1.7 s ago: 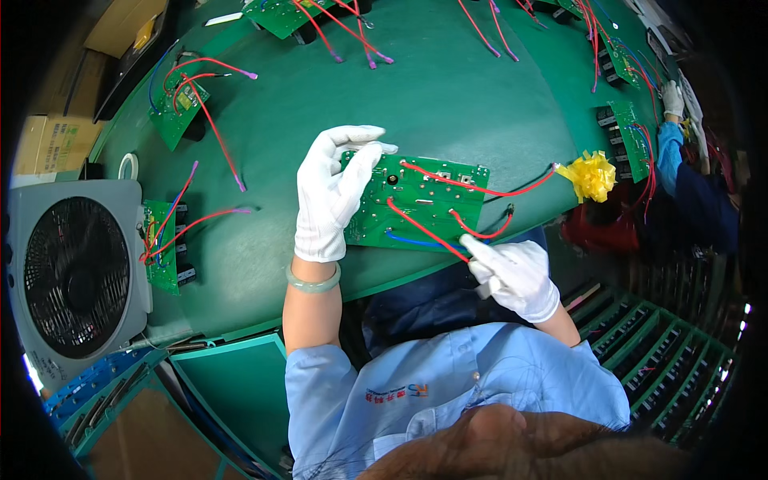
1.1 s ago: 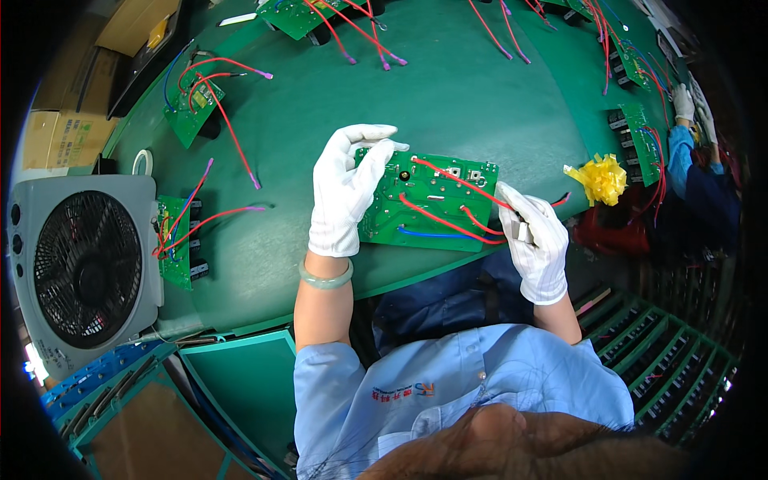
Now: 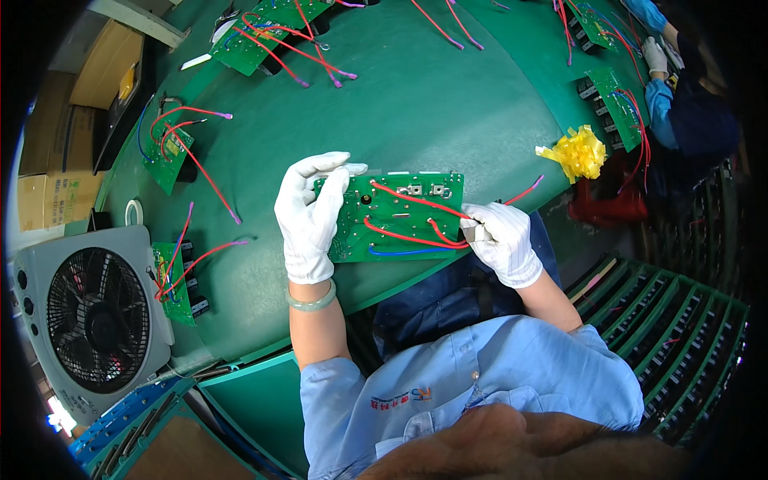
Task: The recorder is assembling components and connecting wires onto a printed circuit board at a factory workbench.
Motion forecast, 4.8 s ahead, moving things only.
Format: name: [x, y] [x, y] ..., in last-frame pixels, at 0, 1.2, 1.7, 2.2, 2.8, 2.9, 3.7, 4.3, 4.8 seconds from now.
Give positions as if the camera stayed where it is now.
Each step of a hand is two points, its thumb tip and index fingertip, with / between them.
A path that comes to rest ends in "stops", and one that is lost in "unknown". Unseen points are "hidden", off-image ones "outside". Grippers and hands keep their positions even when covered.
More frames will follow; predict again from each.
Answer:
flat blade tool with tape-wrapped handle: [479, 234] [496, 235] [533, 188] [472, 217] [473, 218] [473, 218] [479, 219] [479, 232] [567, 170]
right hand: [469, 221]/[468, 210] [477, 222]/[476, 212] [531, 206]/[519, 174] [488, 223]/[485, 206] [492, 225]/[488, 208] [491, 226]/[485, 207] [493, 222]/[488, 207] [492, 229]/[488, 210] [570, 177]/[575, 169]

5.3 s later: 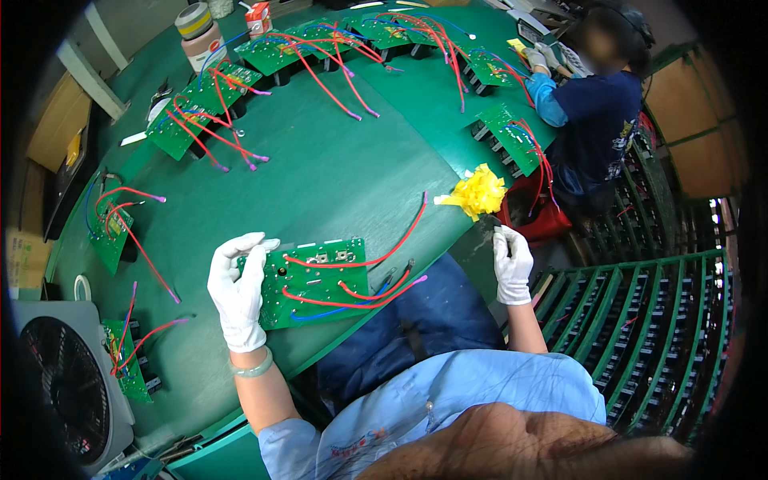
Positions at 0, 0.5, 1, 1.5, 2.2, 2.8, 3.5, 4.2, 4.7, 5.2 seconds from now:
green circuit board with capacitors and wires: [312, 282] [315, 279] [312, 276] [315, 270] [314, 272] [315, 275] [313, 279] [311, 269] stops
flat blade tool with tape-wrapped handle: [494, 226] [414, 263] [382, 263] [395, 258] [396, 261] [396, 263] [389, 265] [384, 247] [388, 242] [390, 237]
left hand: [260, 250]/[254, 239] [263, 243]/[261, 232] [266, 240]/[263, 227] [199, 233]/[261, 213] [190, 239]/[260, 212] [192, 240]/[260, 214] [189, 245]/[254, 218] [257, 234]/[251, 216] [258, 291]/[251, 237] [261, 298]/[251, 234]
right hand: [500, 235]/[504, 230] [420, 261]/[415, 248] [394, 267]/[386, 254] [403, 251]/[397, 243] [401, 251]/[397, 241] [400, 253]/[395, 241] [397, 258]/[387, 242] [397, 255]/[387, 239] [398, 247]/[391, 233] [401, 245]/[396, 233]

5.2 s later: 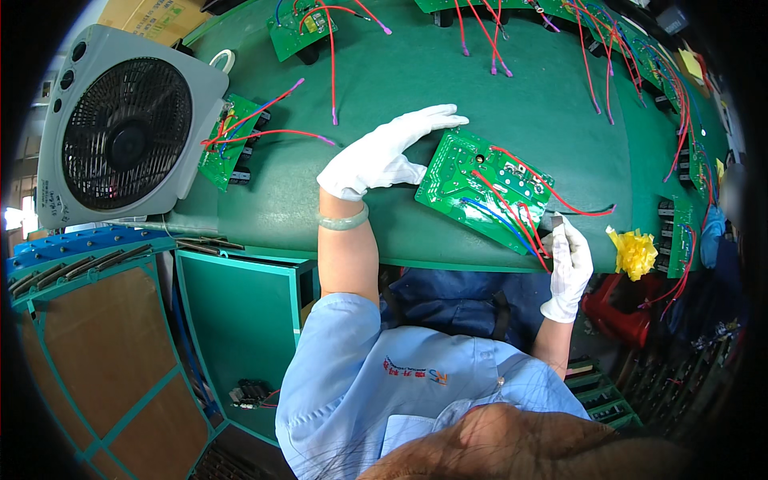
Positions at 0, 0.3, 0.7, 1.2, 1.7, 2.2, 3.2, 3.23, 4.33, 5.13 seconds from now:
green circuit board with capacitors and wires: [485, 190] [500, 202] [539, 182] [512, 131] [508, 130] [508, 129] [504, 143] [503, 144] [506, 156] [504, 157]
flat blade tool with tape-wrapped handle: [553, 222] [574, 258] [631, 279] [609, 153] [582, 119] [587, 120] [569, 162] [567, 162] [527, 127] [528, 115]
left hand: [424, 180]/[462, 122] [442, 197]/[495, 168] [498, 183]/[508, 147] [457, 130]/[457, 116] [458, 129]/[457, 122] [462, 130]/[458, 131] [482, 127]/[460, 100] [481, 127]/[459, 100] [491, 144]/[473, 112] [487, 146]/[470, 111]
right hand: [558, 236]/[559, 223] [584, 238]/[582, 226] [655, 291]/[659, 272] [588, 152]/[587, 138] [570, 121]/[566, 104] [576, 127]/[565, 109] [532, 181]/[546, 137] [539, 173]/[548, 131] [533, 134]/[523, 123] [539, 124]/[530, 105]

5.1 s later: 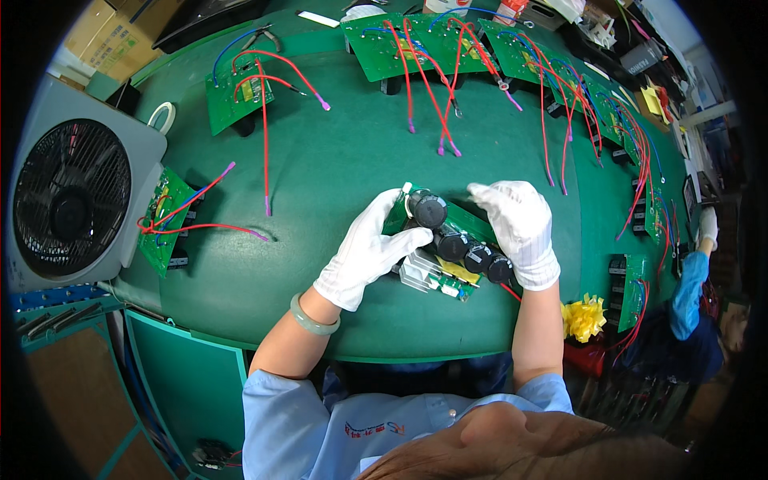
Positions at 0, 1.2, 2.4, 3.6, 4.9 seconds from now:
green circuit board with capacitors and wires: [446, 246] [427, 232] [416, 222] [408, 213] [405, 212]
flat blade tool with tape-wrapped handle: [475, 199] [548, 214] [451, 241] [456, 240] [460, 246]
left hand: [428, 237]/[412, 193] [384, 223]/[383, 191] [374, 217]/[369, 187] [373, 208]/[369, 186] [368, 203]/[358, 175]
right hand: [487, 206]/[478, 189] [535, 223]/[548, 207] [473, 256]/[474, 237] [481, 256]/[482, 238] [486, 261]/[493, 243]

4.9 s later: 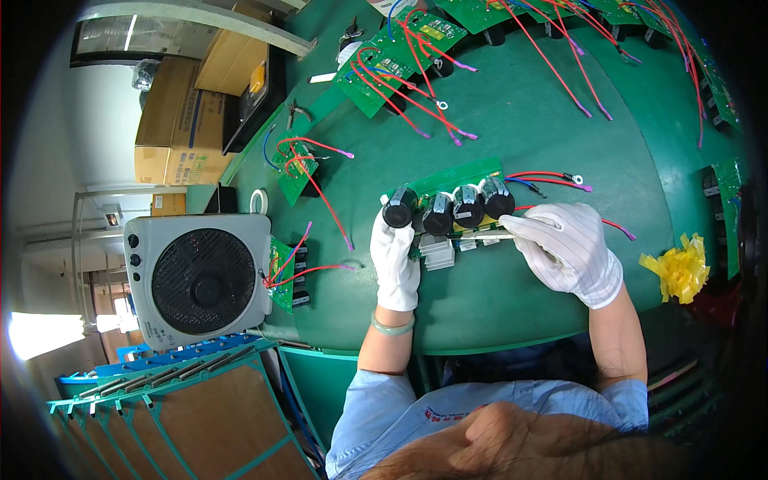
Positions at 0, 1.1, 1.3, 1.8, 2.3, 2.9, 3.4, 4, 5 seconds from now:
green circuit board with capacitors and wires: [451, 214] [458, 213] [459, 214] [456, 211] [455, 207] [464, 207] [461, 204] [458, 196] [448, 188]
flat blade tool with tape-wrapped handle: [486, 235] [480, 230] [482, 227] [481, 224] [522, 199] [529, 207] [528, 219] [487, 238] [499, 229]
left hand: [408, 221]/[401, 197] [416, 218]/[403, 199] [418, 218]/[404, 197] [416, 215]/[403, 194] [411, 208]/[414, 196] [415, 207]/[413, 192] [416, 201]/[418, 189] [420, 201]/[416, 186] [416, 186]/[411, 178]
right hand: [528, 240]/[514, 222] [524, 237]/[499, 217] [525, 239]/[501, 217] [525, 235]/[502, 214] [560, 207]/[541, 187] [555, 217]/[545, 198] [549, 226]/[539, 209] [521, 244]/[500, 232] [527, 230]/[513, 222]

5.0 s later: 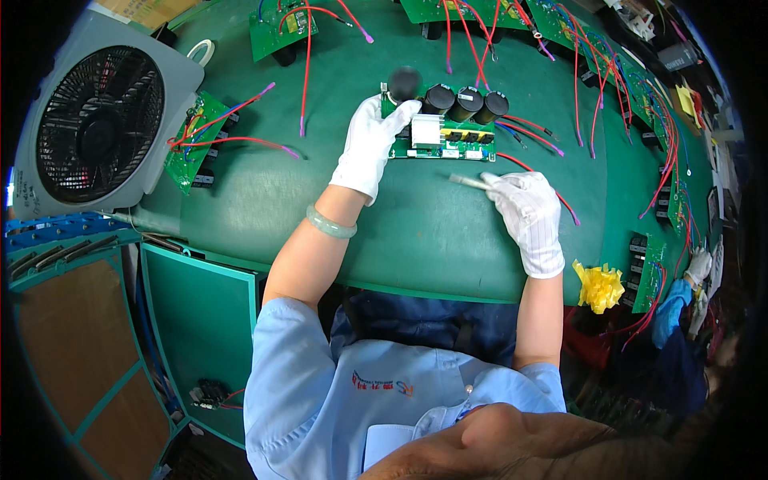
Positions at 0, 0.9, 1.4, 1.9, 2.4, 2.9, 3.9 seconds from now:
green circuit board with capacitors and wires: [442, 122] [458, 132] [447, 131] [445, 130] [443, 132] [447, 133] [448, 136]
flat blade tool with tape-wrapped handle: [473, 182] [579, 137] [567, 132] [519, 146] [511, 169] [507, 179] [467, 206]
left hand: [421, 103]/[403, 96] [431, 119]/[409, 92] [426, 111]/[402, 98] [417, 108]/[403, 100] [419, 113]/[402, 103] [419, 118]/[397, 96] [420, 121]/[400, 97]
right hand: [496, 196]/[492, 182] [557, 175]/[558, 147] [552, 147]/[538, 137] [524, 165]/[527, 137] [521, 176]/[522, 164] [520, 187]/[518, 173] [486, 211]/[478, 201]

